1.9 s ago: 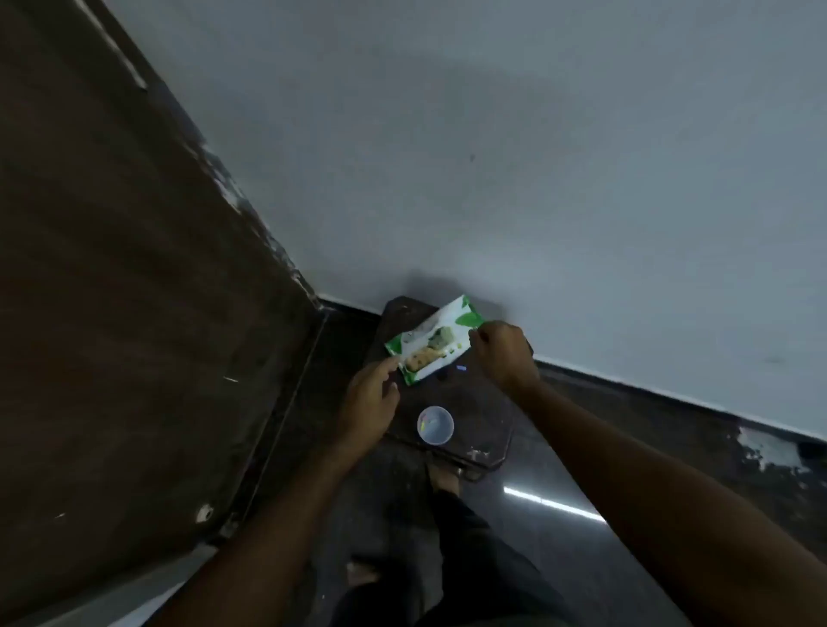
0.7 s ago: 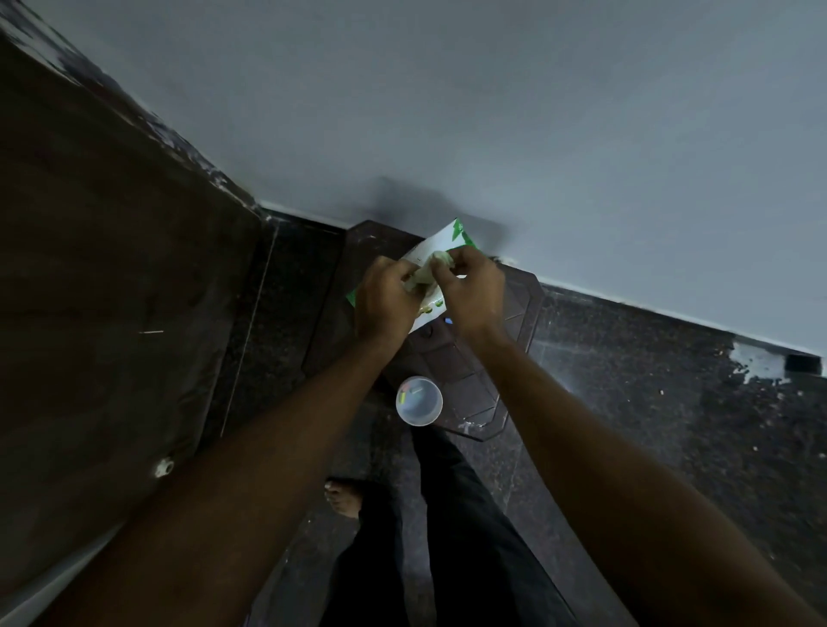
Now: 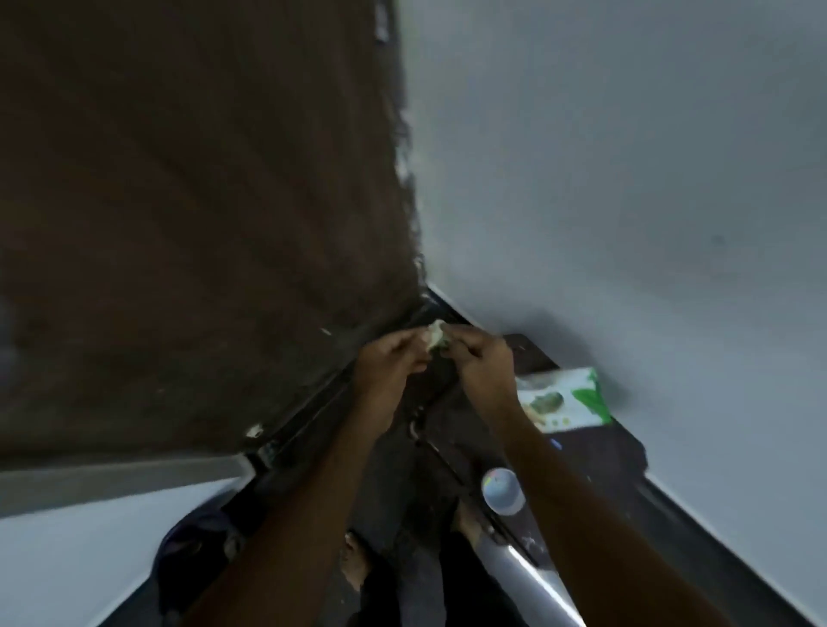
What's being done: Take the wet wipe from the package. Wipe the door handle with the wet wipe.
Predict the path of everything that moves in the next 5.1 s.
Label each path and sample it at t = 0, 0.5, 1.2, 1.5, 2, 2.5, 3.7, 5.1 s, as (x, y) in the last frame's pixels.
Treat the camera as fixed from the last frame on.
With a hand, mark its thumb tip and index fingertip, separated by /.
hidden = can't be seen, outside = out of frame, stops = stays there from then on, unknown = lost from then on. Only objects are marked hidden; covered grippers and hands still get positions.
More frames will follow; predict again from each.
pale green wet wipe: (435, 335) (33, 498) outside outside outside outside outside outside
left hand: (423, 340)/(425, 335) outside outside outside outside outside outside outside
right hand: (449, 346)/(441, 331) (11, 489)/outside outside outside outside outside outside outside

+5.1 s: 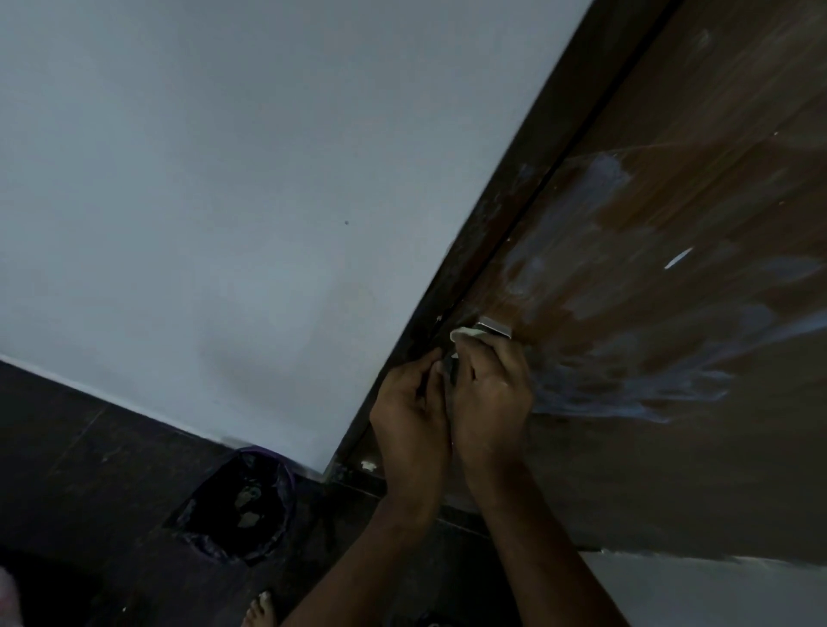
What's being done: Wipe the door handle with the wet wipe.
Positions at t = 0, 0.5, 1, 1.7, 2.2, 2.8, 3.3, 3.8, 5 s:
pale green wet wipe: (463, 335) (470, 330) (456, 351) (441, 359) (447, 372) (484, 374) (469, 401) (501, 354) (448, 377)
left hand: (436, 365)/(439, 344) (458, 355)/(457, 329) (441, 359)/(442, 334) (434, 359)/(425, 344) (454, 392)/(453, 379) (446, 394)/(456, 379) (434, 370)/(444, 353) (451, 362)/(458, 338) (438, 374)/(441, 358)
right hand: (457, 365)/(460, 339) (479, 359)/(466, 344) (508, 383)/(491, 374) (484, 432)/(472, 427) (459, 400)/(447, 396) (456, 393)/(446, 389) (455, 406)/(456, 398) (497, 347)/(502, 343) (450, 393)/(459, 368)

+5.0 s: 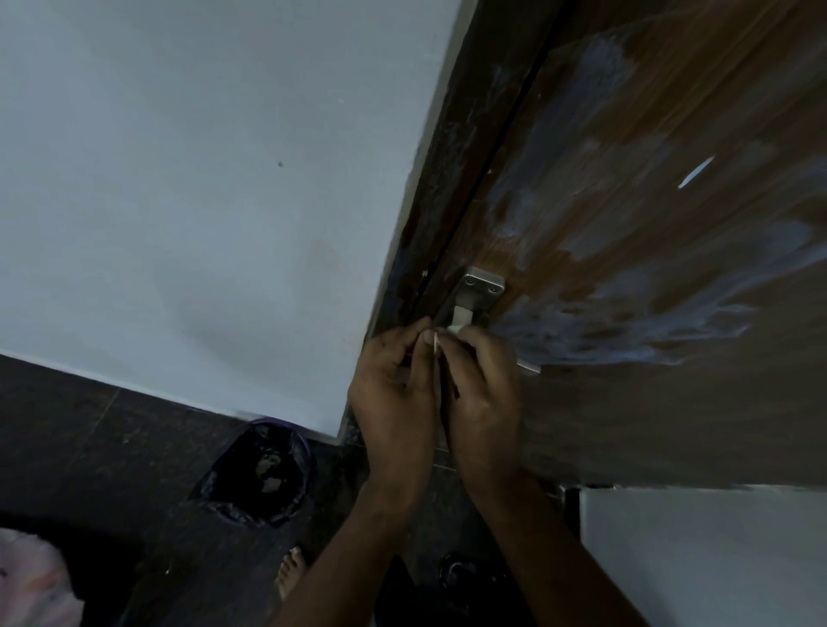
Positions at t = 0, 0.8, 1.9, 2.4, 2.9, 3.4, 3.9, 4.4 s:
pale green wet wipe: (439, 339) (512, 375) (544, 362) (451, 355) (462, 355) (470, 343) (467, 332) (425, 324)
left hand: (427, 336)/(430, 320) (461, 361)/(453, 345) (456, 366)/(451, 351) (429, 364)/(426, 348) (421, 372)/(416, 357) (435, 374)/(432, 354) (445, 351)/(449, 324) (421, 327)/(417, 318)
right hand: (443, 355)/(450, 328) (534, 382)/(536, 368) (551, 359)/(543, 353) (453, 360)/(443, 349) (463, 358)/(452, 340) (457, 361)/(454, 345) (450, 345)/(439, 336) (459, 385)/(450, 375)

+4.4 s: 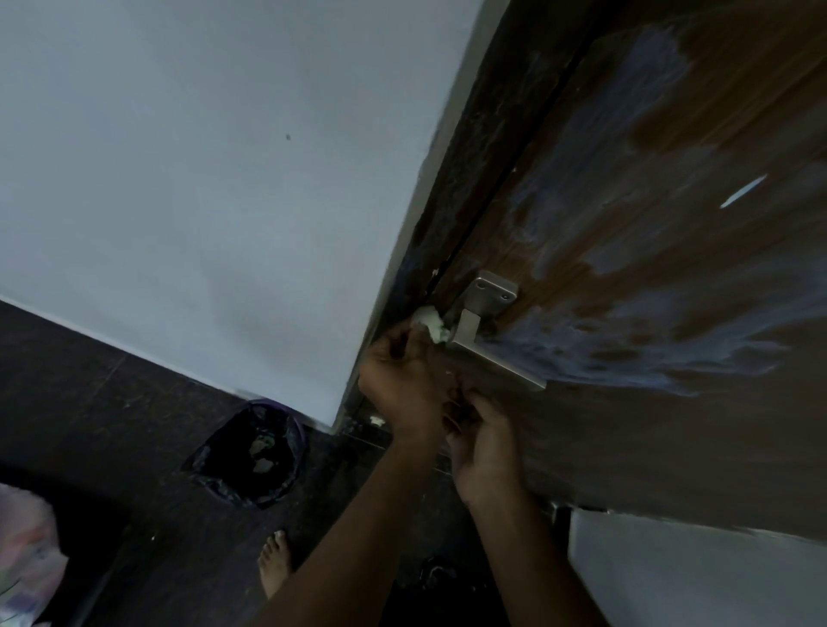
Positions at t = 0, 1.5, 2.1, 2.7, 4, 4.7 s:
pale green wet wipe: (430, 324) (492, 347) (490, 350) (481, 352) (512, 336) (532, 346)
left hand: (425, 327)/(422, 317) (459, 365)/(465, 364) (451, 368)/(456, 359) (450, 363)/(459, 348) (495, 340)/(496, 329) (508, 329)/(513, 312)
right hand: (459, 391)/(451, 379) (476, 388)/(456, 380) (466, 362)/(453, 361) (461, 370)/(461, 368) (509, 333)/(503, 337) (535, 348)/(537, 352)

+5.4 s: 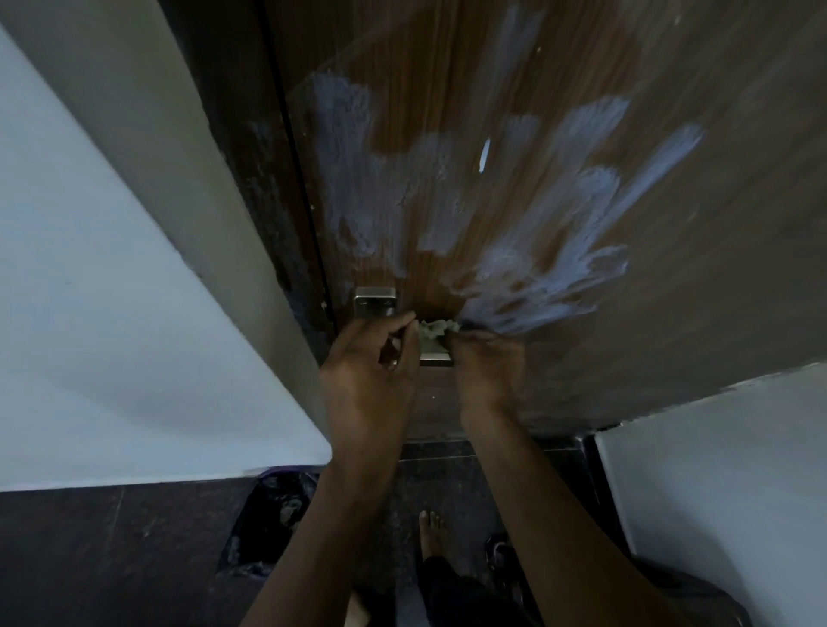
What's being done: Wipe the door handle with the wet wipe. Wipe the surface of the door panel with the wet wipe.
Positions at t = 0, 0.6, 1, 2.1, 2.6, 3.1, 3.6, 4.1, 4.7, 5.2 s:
pale green wet wipe: (437, 335) (475, 346) (481, 351) (547, 315) (574, 320) (566, 320) (480, 318) (469, 292) (474, 285) (499, 261)
left hand: (410, 331)/(406, 315) (424, 391)/(428, 374) (414, 381)/(425, 382) (467, 336)/(473, 314) (454, 332)/(460, 314) (442, 325)/(448, 307) (445, 328)/(447, 307) (435, 315)/(435, 302) (423, 303)/(415, 282) (440, 308)/(433, 283)
right hand: (444, 335)/(447, 340) (457, 358)/(464, 362) (470, 362)/(470, 365) (548, 326)/(563, 318) (571, 328)/(592, 319) (560, 327)/(583, 319) (487, 323)/(499, 317) (482, 300)/(494, 287) (500, 285)/(497, 275) (527, 259)/(523, 244)

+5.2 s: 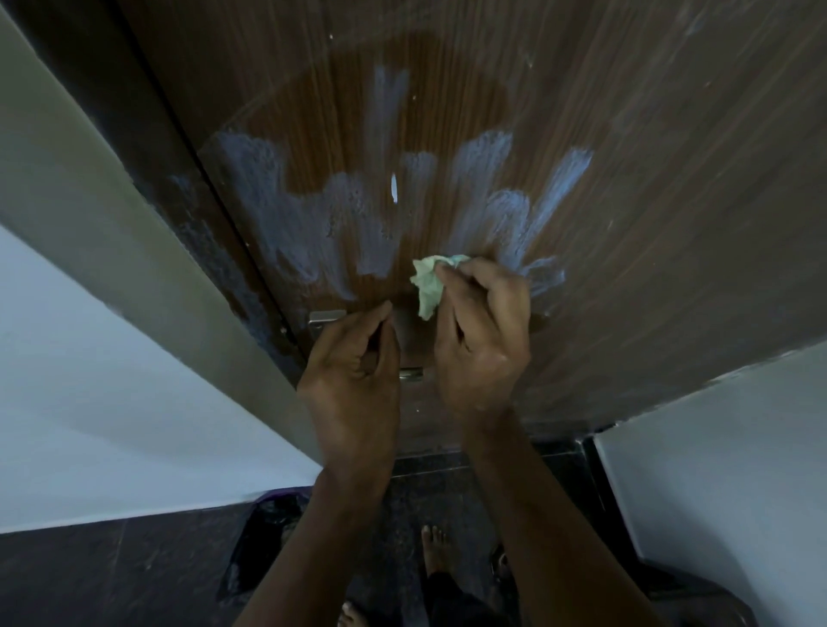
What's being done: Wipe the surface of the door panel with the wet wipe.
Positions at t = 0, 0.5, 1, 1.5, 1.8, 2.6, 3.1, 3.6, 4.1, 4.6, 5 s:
pale green wet wipe: (433, 281) (490, 296) (537, 275) (554, 286) (480, 324) (523, 326) (521, 295) (519, 249) (458, 265) (463, 257) (455, 247)
left hand: (385, 328)/(376, 305) (407, 337)/(403, 317) (446, 330)/(445, 310) (439, 335)/(438, 315) (450, 340)/(449, 321) (451, 342)/(453, 320) (445, 330)/(445, 309) (435, 321)/(433, 300) (424, 309)/(420, 285) (408, 305)/(404, 281) (418, 288)/(413, 272)
right hand: (458, 277)/(455, 263) (514, 301)/(514, 287) (556, 290)/(563, 272) (569, 298)/(572, 283) (488, 331)/(487, 320) (536, 340)/(540, 326) (540, 298)/(526, 290) (532, 258)/(532, 243) (465, 280)/(467, 262) (474, 265)/(474, 253) (466, 259)/(466, 236)

